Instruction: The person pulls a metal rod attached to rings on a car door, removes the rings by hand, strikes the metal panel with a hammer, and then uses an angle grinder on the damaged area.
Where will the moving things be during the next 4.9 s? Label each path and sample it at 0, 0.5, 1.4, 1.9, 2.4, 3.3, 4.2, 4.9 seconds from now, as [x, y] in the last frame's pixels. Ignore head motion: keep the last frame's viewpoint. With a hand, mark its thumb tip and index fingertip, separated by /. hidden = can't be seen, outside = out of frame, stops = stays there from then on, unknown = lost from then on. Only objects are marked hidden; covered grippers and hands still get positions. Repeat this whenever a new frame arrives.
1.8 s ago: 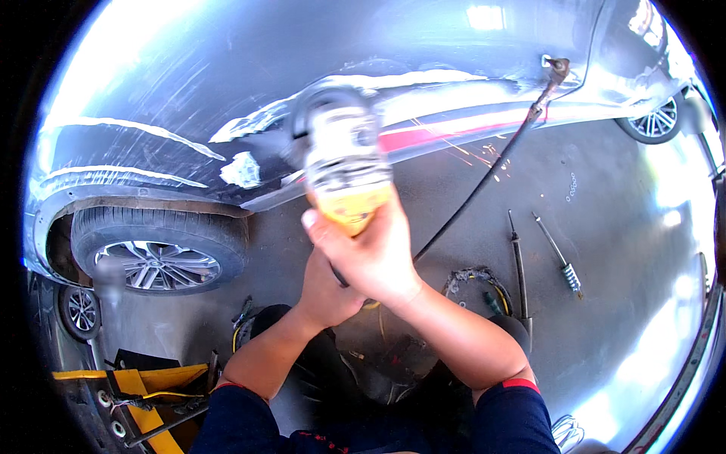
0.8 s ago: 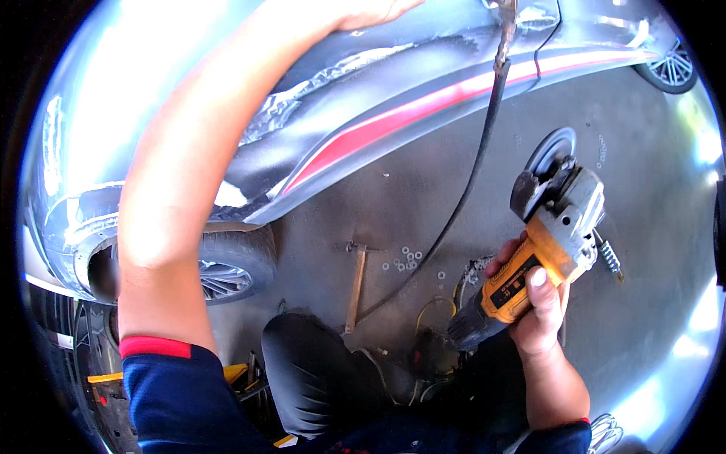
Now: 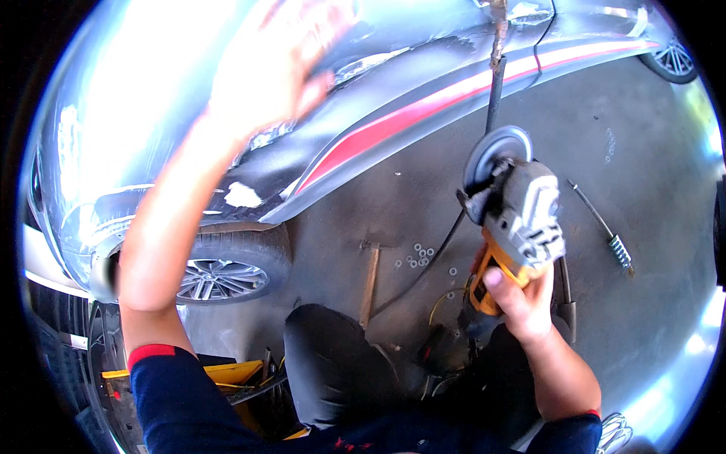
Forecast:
yellow angle grinder: [510, 250] [381, 174] [386, 166] [390, 164] [391, 162] [472, 199] [460, 209] [438, 213]
right hand: [484, 279]/[494, 231] [354, 195]/[379, 157] [347, 183]/[376, 152] [356, 175]/[382, 146] [353, 175]/[380, 146] [452, 195]/[457, 174] [460, 204]/[458, 179] [423, 225]/[432, 186]

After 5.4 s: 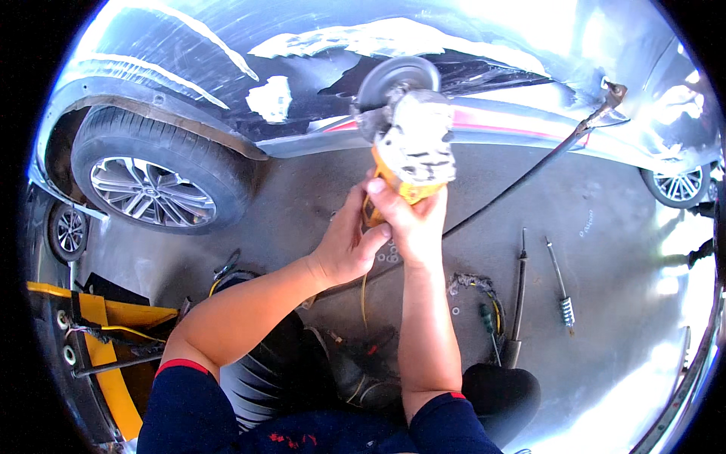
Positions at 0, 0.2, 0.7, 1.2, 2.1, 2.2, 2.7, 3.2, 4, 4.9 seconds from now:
yellow angle grinder: [399, 176] [387, 173] [379, 166] [398, 163] [410, 163] [421, 162] [411, 160] [427, 158] [420, 164] [449, 161]
left hand: [391, 227]/[381, 175] [383, 222]/[370, 172] [369, 223]/[361, 171] [378, 226]/[373, 168] [409, 223]/[403, 170] [412, 218]/[405, 171] [413, 227]/[406, 168] [409, 220]/[399, 162] [414, 221]/[399, 162] [429, 223]/[409, 159]
right hand: [373, 185]/[389, 154] [354, 179]/[374, 150] [342, 176]/[365, 145] [359, 170]/[380, 142] [393, 165]/[414, 139] [397, 161]/[422, 135] [385, 171]/[407, 141] [382, 166]/[407, 141] [386, 166]/[408, 142] [408, 162]/[428, 140]

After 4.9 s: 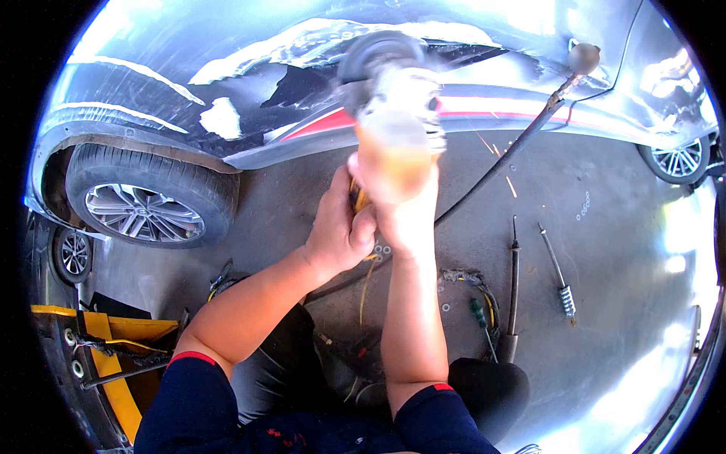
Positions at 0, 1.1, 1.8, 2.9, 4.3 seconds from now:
yellow angle grinder: [395, 157] [391, 155] [415, 147] [343, 153] [244, 180]
left hand: [372, 226]/[361, 160] [405, 221]/[383, 160] [418, 219]/[401, 152] [383, 214]/[373, 154] [271, 225]/[288, 169]
right hand: [345, 164]/[371, 138] [366, 169]/[386, 133] [393, 156]/[413, 123] [324, 173]/[354, 135] [231, 191]/[261, 150]

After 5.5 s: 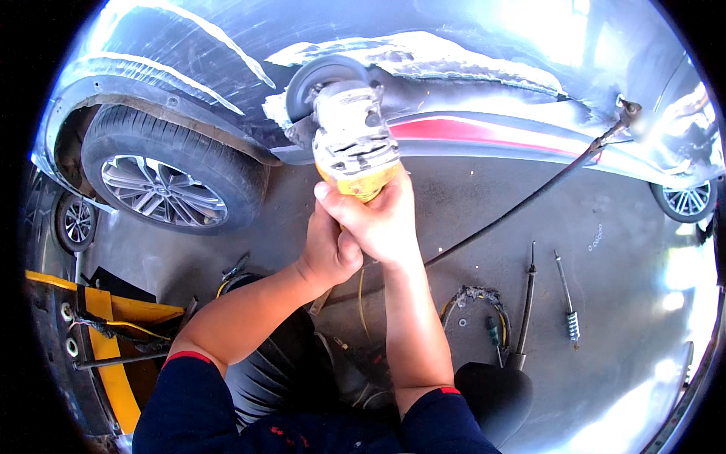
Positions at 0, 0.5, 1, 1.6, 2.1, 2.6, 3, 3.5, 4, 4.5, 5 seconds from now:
yellow angle grinder: [356, 173] [443, 160] [390, 172] [425, 178] [405, 176] [404, 177] [441, 180] [456, 180] [477, 200] [479, 166] [487, 163]
left hand: [367, 239]/[350, 173] [416, 230]/[390, 168] [400, 245]/[383, 174] [410, 246]/[390, 180] [403, 248]/[400, 181] [405, 249]/[396, 174] [429, 248]/[413, 178] [436, 228]/[412, 184] [450, 262]/[438, 204] [447, 244]/[474, 184] [468, 234]/[485, 189]
right hand: [330, 188]/[351, 156] [388, 173]/[407, 142] [368, 185]/[383, 156] [382, 186]/[396, 164] [377, 188]/[397, 162] [378, 184]/[401, 158] [404, 184]/[422, 158] [415, 180]/[426, 163] [447, 211]/[462, 187] [437, 179]/[468, 160] [447, 172]/[485, 161]

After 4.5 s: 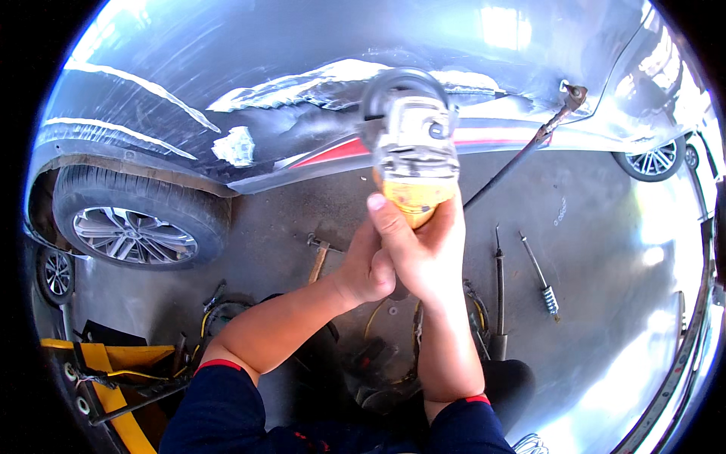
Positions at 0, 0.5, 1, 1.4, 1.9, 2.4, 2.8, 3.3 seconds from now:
yellow angle grinder: [413, 187] [421, 183] [448, 186] [458, 186] [430, 287] [377, 266] [361, 229] [387, 237]
left hand: [395, 260]/[419, 194] [414, 247]/[432, 195] [421, 249]/[443, 194] [443, 251]/[437, 217] [380, 371]/[419, 296] [322, 328]/[338, 298] [318, 324]/[340, 292] [343, 321]/[369, 294]
right hand: [379, 199]/[409, 173] [388, 191]/[425, 172] [409, 189]/[445, 172] [447, 200]/[462, 188] [504, 301]/[463, 266] [387, 262]/[384, 255] [350, 222]/[366, 221] [507, 311]/[508, 309]

